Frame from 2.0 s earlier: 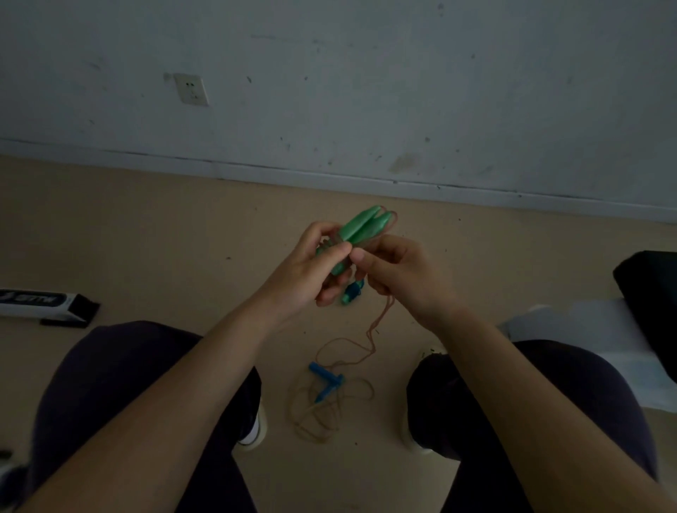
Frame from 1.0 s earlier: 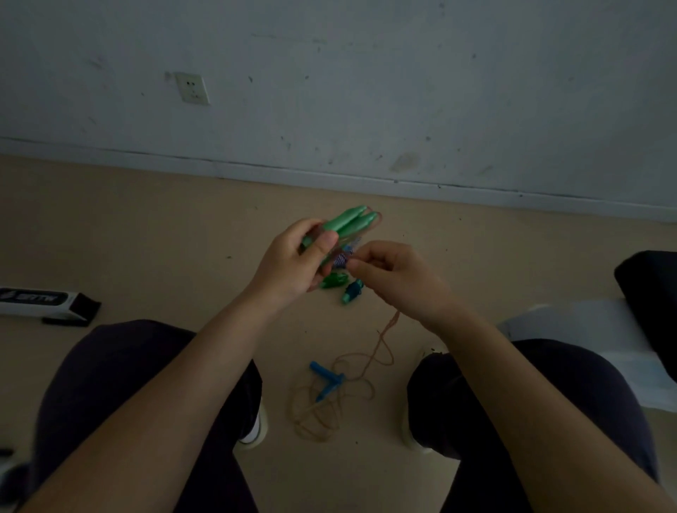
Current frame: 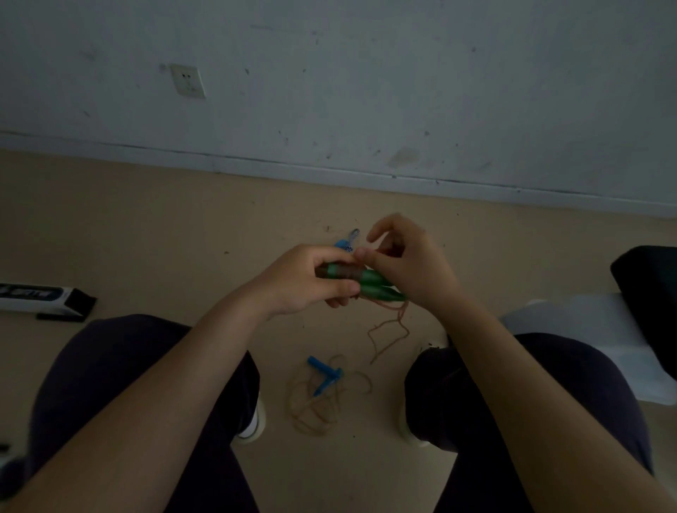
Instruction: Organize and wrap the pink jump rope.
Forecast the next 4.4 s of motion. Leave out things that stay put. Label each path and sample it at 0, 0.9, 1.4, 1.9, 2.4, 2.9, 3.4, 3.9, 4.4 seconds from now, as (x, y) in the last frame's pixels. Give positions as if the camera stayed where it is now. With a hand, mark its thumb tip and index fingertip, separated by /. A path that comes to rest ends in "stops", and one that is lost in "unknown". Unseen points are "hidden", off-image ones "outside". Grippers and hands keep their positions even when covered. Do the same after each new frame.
pink jump rope with green handles: (360, 279) (359, 279) (363, 260) (332, 210) (364, 284) (351, 275) (349, 231) stops
left hand: (356, 286)/(366, 265) (351, 280)/(356, 282) (355, 266)/(367, 265) (332, 223)/(332, 217) (359, 290)/(368, 277) (356, 286)/(365, 243) (345, 242)/(348, 228) (350, 245)/(346, 229) (347, 233)/(345, 228)
right hand: (356, 249)/(368, 245) (350, 300)/(352, 279) (356, 275)/(358, 266) (361, 242)/(370, 269) (359, 263)/(360, 270) (359, 251)/(366, 246) (360, 243)/(351, 241) (364, 236)/(349, 237) (356, 241)/(343, 248)

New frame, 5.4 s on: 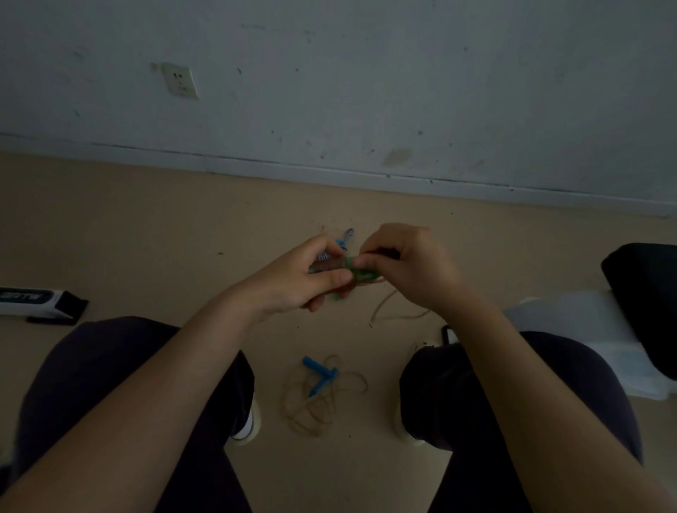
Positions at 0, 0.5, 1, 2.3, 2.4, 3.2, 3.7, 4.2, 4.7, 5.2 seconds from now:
pink jump rope with green handles: (343, 265) (343, 279) (333, 265) (338, 267) (344, 270) (342, 271) (353, 259) (347, 250) (340, 231) (334, 232)
left hand: (348, 270)/(344, 262) (354, 284)/(349, 277) (356, 274)/(355, 233) (354, 271)/(346, 261) (357, 278)/(353, 265) (362, 279)/(357, 259) (351, 255)/(354, 278) (357, 267)/(351, 273) (348, 246)/(345, 254) (346, 252)/(338, 252)
right hand: (355, 257)/(359, 259) (345, 273)/(362, 265) (346, 255)/(356, 255) (358, 252)/(358, 262) (361, 250)/(362, 258) (352, 250)/(364, 251) (357, 239)/(350, 245) (365, 233)/(347, 243) (359, 232)/(340, 234) (354, 234)/(356, 250)

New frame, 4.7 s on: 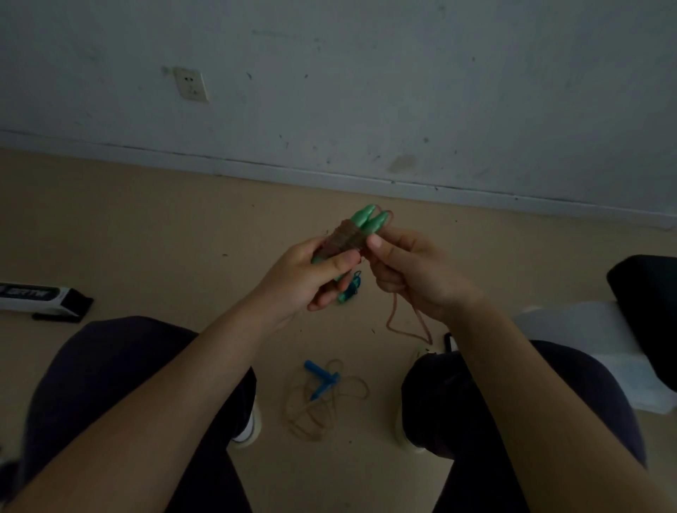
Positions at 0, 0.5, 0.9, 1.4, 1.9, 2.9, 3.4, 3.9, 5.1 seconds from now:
pink jump rope with green handles: (348, 236) (342, 237) (352, 246) (316, 228) (351, 284) (346, 250) (328, 235) (334, 243) (328, 254)
left hand: (356, 251)/(353, 259) (354, 257)/(345, 257) (349, 245)/(355, 249) (318, 228)/(322, 230) (361, 292)/(368, 291) (346, 236)/(348, 240) (332, 235)/(325, 239) (336, 238)/(332, 241) (327, 239)/(329, 247)
right hand: (368, 238)/(348, 239) (362, 240)/(364, 256) (354, 255)/(353, 267) (346, 265)/(348, 284) (359, 263)/(354, 268) (351, 259)/(344, 260) (344, 265)/(348, 289) (365, 250)/(359, 244) (358, 260)/(367, 234)

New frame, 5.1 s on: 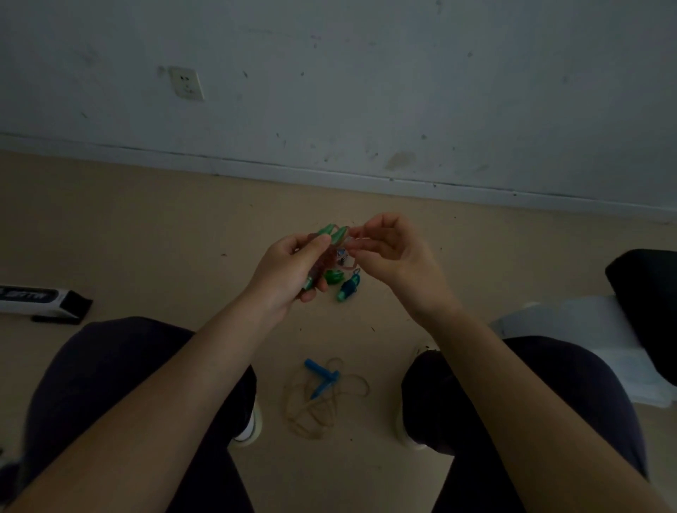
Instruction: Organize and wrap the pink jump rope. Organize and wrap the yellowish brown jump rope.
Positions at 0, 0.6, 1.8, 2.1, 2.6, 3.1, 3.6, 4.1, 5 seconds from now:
pink jump rope with green handles: (326, 252) (330, 251) (337, 251) (336, 255) (342, 254) (340, 262) (338, 253) (325, 266) (316, 295)
left hand: (325, 237)/(327, 245) (329, 238)/(332, 247) (344, 246)/(338, 246) (345, 252)/(338, 249) (347, 249)/(342, 244) (360, 263)/(346, 255) (350, 257)/(345, 247) (330, 263)/(321, 264) (307, 339)/(303, 338)
right hand: (356, 258)/(365, 231) (357, 243)/(363, 231) (360, 242)/(363, 227) (362, 254)/(361, 249) (392, 234)/(385, 236) (360, 242)/(373, 262) (395, 223)/(398, 244) (362, 257)/(366, 269) (347, 326)/(354, 337)

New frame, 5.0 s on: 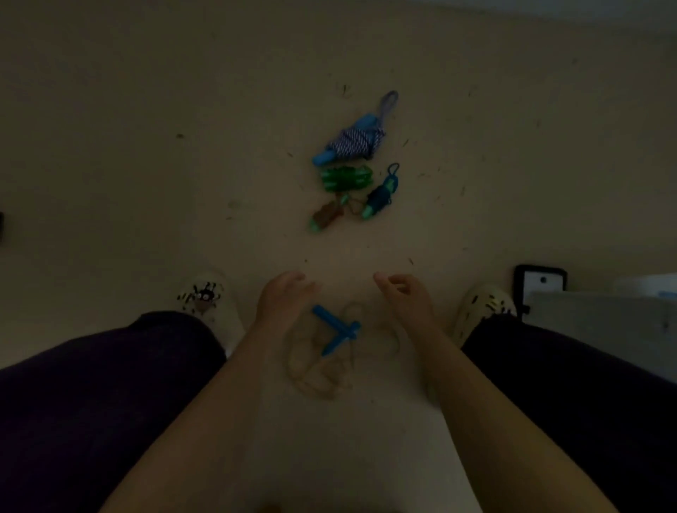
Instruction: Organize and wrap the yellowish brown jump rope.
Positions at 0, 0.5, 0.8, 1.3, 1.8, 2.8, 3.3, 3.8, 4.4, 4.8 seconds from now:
yellowish brown jump rope with blue handles: (335, 345) (348, 289) (377, 224) hidden hidden hidden hidden hidden outside outside
left hand: (315, 284)/(309, 279) (341, 297)/(339, 291) (368, 218)/(370, 218) unknown
right hand: (376, 271)/(386, 282) (347, 296)/(344, 298) (384, 214)/(384, 240) unknown

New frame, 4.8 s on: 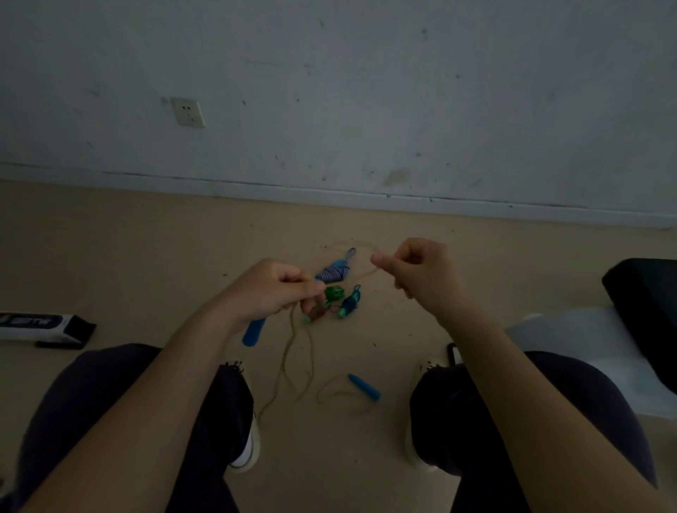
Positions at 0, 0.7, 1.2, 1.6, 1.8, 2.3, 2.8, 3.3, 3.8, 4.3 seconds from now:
yellowish brown jump rope with blue handles: (296, 333) (294, 353) (288, 354) (288, 356) (295, 358) (308, 357) (287, 333) (291, 344) (274, 327) (283, 325)
left hand: (324, 282)/(321, 299) (317, 278)/(316, 293) (325, 277)/(327, 296) (334, 286)/(339, 299) (328, 280)/(332, 294) (342, 284)/(347, 297) (336, 289)/(338, 303) (327, 278)/(331, 291) (314, 268)/(319, 278) (311, 264)/(317, 272)
right hand: (373, 257)/(393, 270) (369, 272)/(373, 267) (370, 264)/(375, 266) (343, 298)/(351, 277) (343, 292)/(363, 282) (331, 311)/(349, 289) (344, 300)/(353, 284) (354, 286)/(362, 270) (365, 267)/(369, 263) (384, 254)/(386, 254)

